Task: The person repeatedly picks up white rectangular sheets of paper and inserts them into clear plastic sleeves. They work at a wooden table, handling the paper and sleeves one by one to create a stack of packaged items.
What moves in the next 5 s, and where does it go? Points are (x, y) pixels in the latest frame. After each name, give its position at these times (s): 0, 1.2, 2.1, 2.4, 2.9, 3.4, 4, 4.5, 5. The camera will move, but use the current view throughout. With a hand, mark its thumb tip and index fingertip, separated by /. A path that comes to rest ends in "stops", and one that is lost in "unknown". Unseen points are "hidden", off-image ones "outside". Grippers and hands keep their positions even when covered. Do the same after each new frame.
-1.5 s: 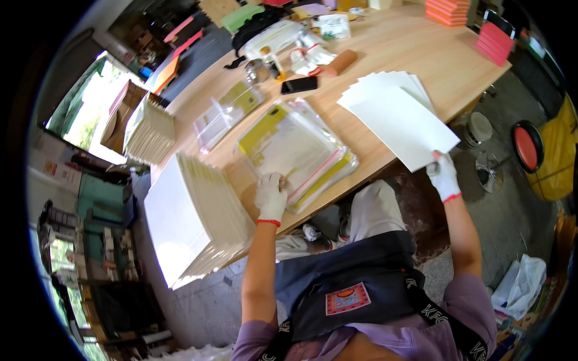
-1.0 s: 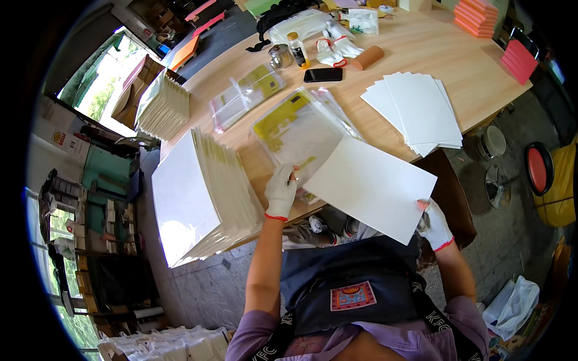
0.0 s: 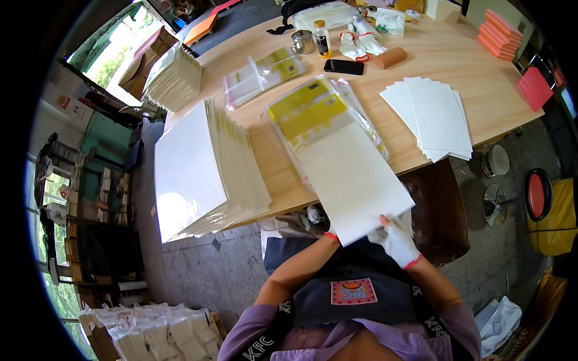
white paper sheet: (353, 180) (328, 154) (301, 167) (178, 164) (186, 171) stops
clear plastic sleeve: (330, 149) (326, 151) (301, 167) (178, 164) (186, 171) stops
white paper sheet: (437, 115) (437, 115) (437, 115) (437, 115) (437, 115) (439, 119) (424, 115) (370, 182) (370, 183)
clear plastic sleeve: hidden hidden (323, 127) (323, 127) (323, 127) (323, 127) (320, 126) (314, 123) (309, 123)
left hand: (358, 203)/(363, 196) (307, 218)/(307, 214) (276, 227)/(269, 212) (152, 233)/(148, 220) (242, 248)/(237, 239) (313, 218)/(318, 211) (309, 166)/(310, 157) (299, 163)/(303, 155) (318, 176)/(303, 157)
right hand: (385, 215)/(379, 211) (441, 225)/(446, 222) (358, 196)/(359, 200) (238, 178)/(246, 185) (423, 155)/(420, 156) (466, 151)/(463, 156) (452, 140)/(448, 140) (421, 192)/(413, 191) (417, 203)/(412, 203)

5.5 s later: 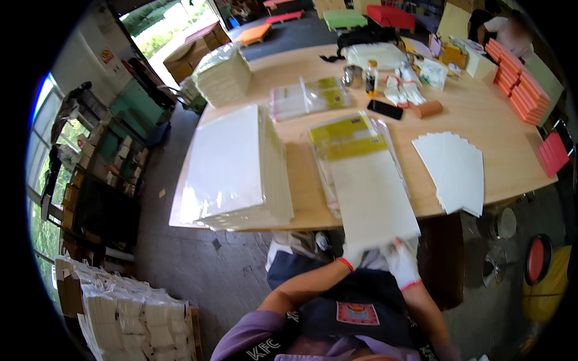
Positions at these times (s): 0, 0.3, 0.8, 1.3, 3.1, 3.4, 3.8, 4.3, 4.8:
white paper sheet: (372, 199) (361, 179) (359, 177) (355, 188) (220, 167) stops
clear plastic sleeve: (359, 176) (360, 179) (357, 178) (354, 187) (220, 167) stops
white paper sheet: (459, 173) (459, 173) (459, 173) (459, 173) (462, 174) (456, 168) (436, 190) (389, 218) (386, 225)
left hand: (379, 236)/(378, 228) (349, 236)/(353, 233) (332, 232)/(335, 234) (323, 240)/(324, 233) (298, 251)/(302, 242) (339, 205)/(340, 195) (327, 189)/(330, 182) (329, 185)/(337, 180) (362, 210)/(354, 195)
right hand: (400, 238)/(396, 231) (371, 233)/(363, 229) (348, 237)/(350, 233) (432, 278)/(433, 270) (469, 211)/(464, 212) (474, 196)/(473, 198) (471, 213)/(468, 209) (429, 245)/(425, 239) (425, 258)/(418, 251)

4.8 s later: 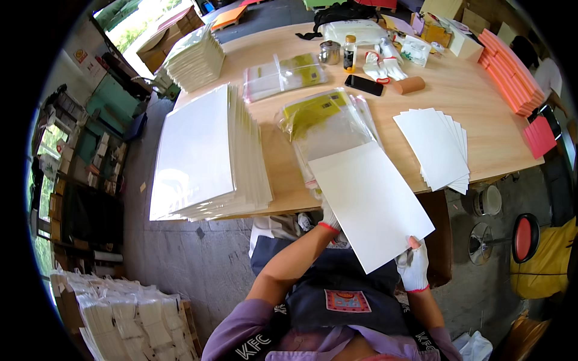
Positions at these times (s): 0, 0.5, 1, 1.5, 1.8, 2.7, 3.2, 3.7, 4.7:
white paper sheet: (371, 204) (338, 157) (339, 157) (334, 165) (332, 165) (185, 132) (194, 147) stops
clear plastic sleeve: (329, 135) (335, 153) (337, 157) (333, 164) (332, 165) (184, 133) (194, 147) stops
white paper sheet: (431, 148) (431, 148) (431, 148) (431, 148) (431, 148) (431, 148) (431, 148) (430, 153) (373, 200)
left hand: (346, 188)/(337, 173) (340, 215)/(346, 211) (315, 215)/(318, 217) (302, 221)/(302, 214) (310, 219)/(306, 217) (144, 201)/(141, 183) (207, 241)/(201, 233) (315, 195)/(318, 184) (304, 162)/(313, 157)
right hand: (413, 238)/(406, 230) (365, 205)/(358, 200) (328, 220)/(329, 215) (426, 246)/(429, 246) (377, 216)/(377, 200) (248, 162)/(258, 172) (400, 183)/(396, 183) (435, 189)/(433, 191) (409, 234)/(405, 226)

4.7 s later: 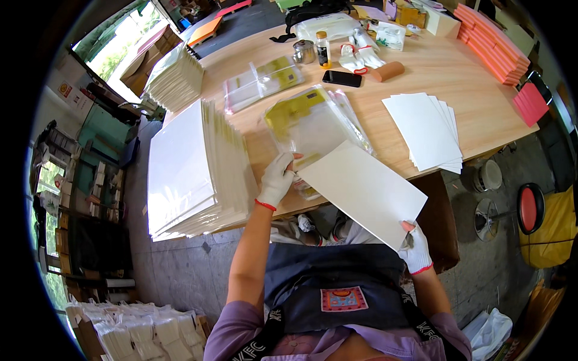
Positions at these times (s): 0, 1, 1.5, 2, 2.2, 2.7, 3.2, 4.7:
white paper sheet: (363, 193) (321, 157) (317, 156) (316, 165) (315, 164) (312, 171) (182, 153) (181, 166)
clear plastic sleeve: (305, 135) (320, 153) (318, 156) (316, 164) (315, 164) (312, 171) (184, 152) (181, 166)
white paper sheet: (420, 130) (420, 130) (420, 130) (420, 130) (420, 130) (420, 130) (420, 130) (419, 151)
clear plastic sleeve: hidden hidden hidden hidden hidden hidden (287, 142) (319, 133)
left hand: (289, 166)/(297, 159) (341, 209)/(345, 207) (308, 216)/(311, 217) (295, 228)/(294, 225) (301, 228)/(301, 223) (291, 214)/(287, 209) (157, 234)/(152, 219) (295, 173)/(298, 163)
right hand: (405, 223)/(401, 215) (357, 202)/(348, 194) (321, 219)/(321, 213) (433, 248)/(434, 242) (407, 227)/(412, 215) (366, 191)/(372, 191) (263, 181)/(270, 194) (433, 179)/(430, 180)

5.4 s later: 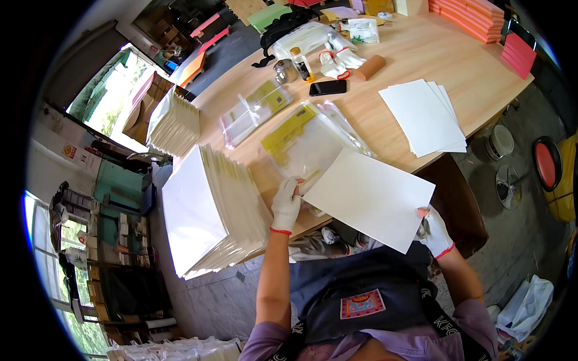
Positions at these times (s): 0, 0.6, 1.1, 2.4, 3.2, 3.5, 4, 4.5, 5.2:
white paper sheet: (368, 198) (361, 202) (332, 184) (321, 184) (302, 196) (191, 200) (197, 210) stops
clear plastic sleeve: (305, 152) (303, 156) (320, 171) (320, 184) (302, 196) (191, 200) (197, 210) stops
white paper sheet: (420, 116) (420, 116) (420, 116) (420, 116) (420, 116) (420, 116) (420, 116) (418, 114) (421, 136)
left hand: (295, 189)/(300, 182) (314, 201)/(298, 189) (358, 223)/(359, 218) (314, 245)/(314, 239) (290, 248)/(284, 237) (172, 269)/(165, 255) (223, 285)/(220, 278) (313, 225)/(314, 213) (302, 188)/(299, 184)
right hand: (417, 206)/(410, 200) (409, 222)/(403, 218) (374, 218)/(368, 212) (441, 226)/(443, 217) (365, 216)/(363, 219) (261, 206)/(266, 213) (377, 171)/(379, 163) (422, 156)/(426, 148) (451, 157)/(448, 158)

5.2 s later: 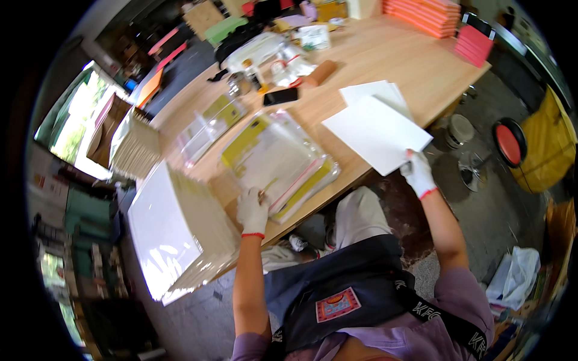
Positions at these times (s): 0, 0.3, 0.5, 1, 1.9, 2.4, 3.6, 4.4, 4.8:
white paper sheet: (377, 134) (339, 209) (336, 200) (331, 197) (286, 179) (283, 180) (283, 194) (161, 230) (161, 230)
clear plastic sleeve: (270, 162) (264, 162) (262, 163) (260, 160) (282, 177) (282, 181) (282, 194) (161, 230) (161, 230)
left hand: (263, 198)/(260, 194) (258, 197)/(258, 192) (258, 197)/(261, 191) (263, 202)/(267, 190) (320, 226)/(323, 220) (291, 239)/(295, 239) (277, 243)/(271, 236) (154, 291)/(144, 277) (237, 296)/(229, 287)
right hand: (408, 150)/(406, 151) (394, 193)/(384, 196) (387, 199)/(377, 199) (379, 203)/(371, 201) (333, 208)/(323, 205) (303, 239)/(303, 234) (339, 198)/(345, 197) (202, 232)/(211, 242) (378, 153)/(381, 142)

